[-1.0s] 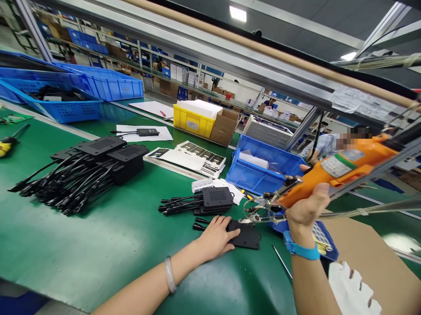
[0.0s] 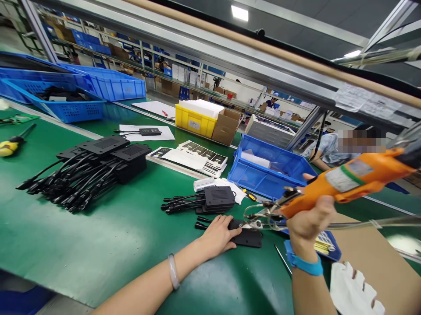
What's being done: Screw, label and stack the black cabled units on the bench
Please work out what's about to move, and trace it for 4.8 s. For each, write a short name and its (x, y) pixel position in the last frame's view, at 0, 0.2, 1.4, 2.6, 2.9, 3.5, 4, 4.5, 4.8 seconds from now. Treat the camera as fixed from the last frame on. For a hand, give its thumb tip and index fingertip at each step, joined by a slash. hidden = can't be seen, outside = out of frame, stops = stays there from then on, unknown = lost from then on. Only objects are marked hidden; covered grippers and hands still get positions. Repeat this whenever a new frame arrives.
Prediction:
orange electric screwdriver: (332, 183) (340, 183) (321, 174) (279, 179) (343, 182) (297, 196) (342, 218) (356, 186) (340, 177)
black cabled unit: (244, 234) (243, 232) (248, 239) (247, 238) (249, 240) (245, 234) (240, 233) (219, 196) (219, 200)
bunch of black cabled units: (218, 199) (218, 199) (218, 199) (218, 199) (218, 199) (218, 199) (218, 199) (218, 199) (219, 210)
left hand: (235, 248)/(241, 230) (236, 248)/(240, 229) (239, 251)/(247, 234) (238, 252)/(247, 234) (238, 251)/(246, 234) (238, 253)/(242, 225) (234, 249)/(242, 218) (217, 190)/(211, 188) (216, 204)/(212, 197)
right hand: (321, 194)/(298, 181) (337, 195)/(307, 180) (324, 185)/(297, 169) (276, 188)/(263, 183) (330, 192)/(301, 176) (292, 204)/(274, 191) (327, 223)/(293, 200) (330, 187)/(306, 177) (310, 195)/(305, 182)

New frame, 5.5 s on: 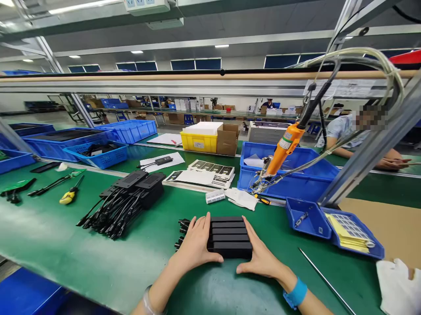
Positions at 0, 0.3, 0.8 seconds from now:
black cabled unit: (230, 253) (227, 256) (235, 314)
bunch of black cabled units: (229, 235) (226, 239) (233, 284)
left hand: (221, 265)/(215, 213) (224, 270)/(215, 226) outside/(217, 261)
right hand: (235, 274)/(242, 217) (230, 260)/(243, 218) outside/(254, 261)

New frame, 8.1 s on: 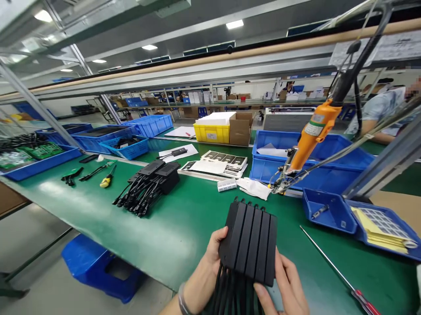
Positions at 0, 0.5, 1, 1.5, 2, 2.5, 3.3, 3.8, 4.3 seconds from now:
bunch of black cabled units: (249, 242) (247, 245) (257, 252) (259, 249) (259, 238) (261, 241) (240, 233) (241, 241) (236, 240)
left hand: (230, 229)/(257, 239) (228, 232)/(252, 233) (240, 235)/(264, 248) (242, 233)/(264, 245) (246, 232)/(244, 230) (226, 228)/(223, 224) unknown
right hand: (261, 276)/(273, 246) (261, 280)/(269, 249) (279, 250)/(269, 238) (282, 248)/(270, 236) (285, 254)/(280, 239) (317, 265)/(317, 254) (311, 263)/(297, 246) (294, 265)/(276, 256) (301, 279)/(299, 264)

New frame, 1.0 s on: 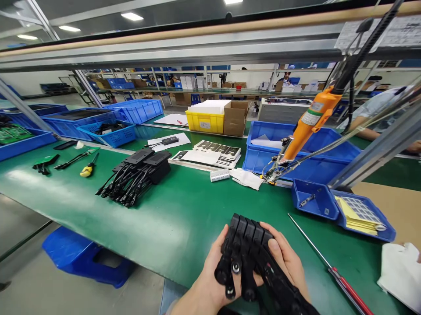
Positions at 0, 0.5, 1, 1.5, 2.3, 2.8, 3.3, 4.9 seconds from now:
bunch of black cabled units: (249, 241) (250, 237) (249, 227) (251, 230) (229, 222) (229, 228) (226, 229) (233, 231)
white label sheet: (220, 175) (220, 175) (220, 175) (220, 175) (220, 175) (220, 175) (220, 175) (236, 191)
left hand: (232, 225)/(255, 236) (233, 222)/(254, 233) (237, 221)/(236, 219) (218, 218)/(215, 214) unknown
right hand: (269, 238)/(259, 226) (272, 236)/(261, 224) (274, 240)/(270, 227) (302, 249)/(302, 239) (297, 248)/(284, 233) (281, 250)/(265, 242) (286, 261)/(285, 248) unknown

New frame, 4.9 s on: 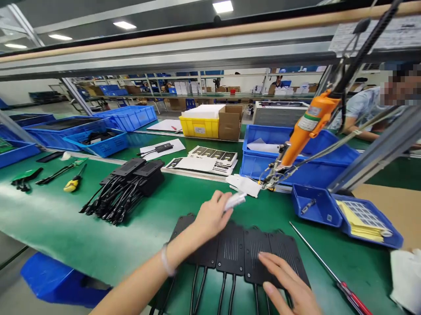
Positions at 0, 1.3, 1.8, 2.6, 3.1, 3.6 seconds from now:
white label sheet: (234, 201) (270, 305) (266, 303) outside outside outside
left hand: (227, 209)/(231, 196) (268, 301)/(269, 301) (271, 304)/(269, 298) (241, 304)/(251, 276) (241, 311)/(253, 277) outside/(260, 285)

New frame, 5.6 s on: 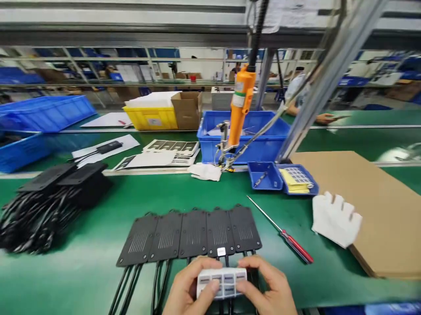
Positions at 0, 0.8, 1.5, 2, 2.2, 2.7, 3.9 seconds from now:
white label sheet: (222, 283) (222, 283) (222, 282) (225, 283) (225, 282) (226, 285) outside
small white label: hidden hidden hidden hidden hidden (238, 266) (250, 245)
right hand: (238, 278)/(240, 270) (251, 273)/(245, 274) (252, 270)/(246, 273) (241, 273)/(241, 257) (244, 275)/(242, 254) (249, 279)/(241, 272) (253, 237)/(253, 227)

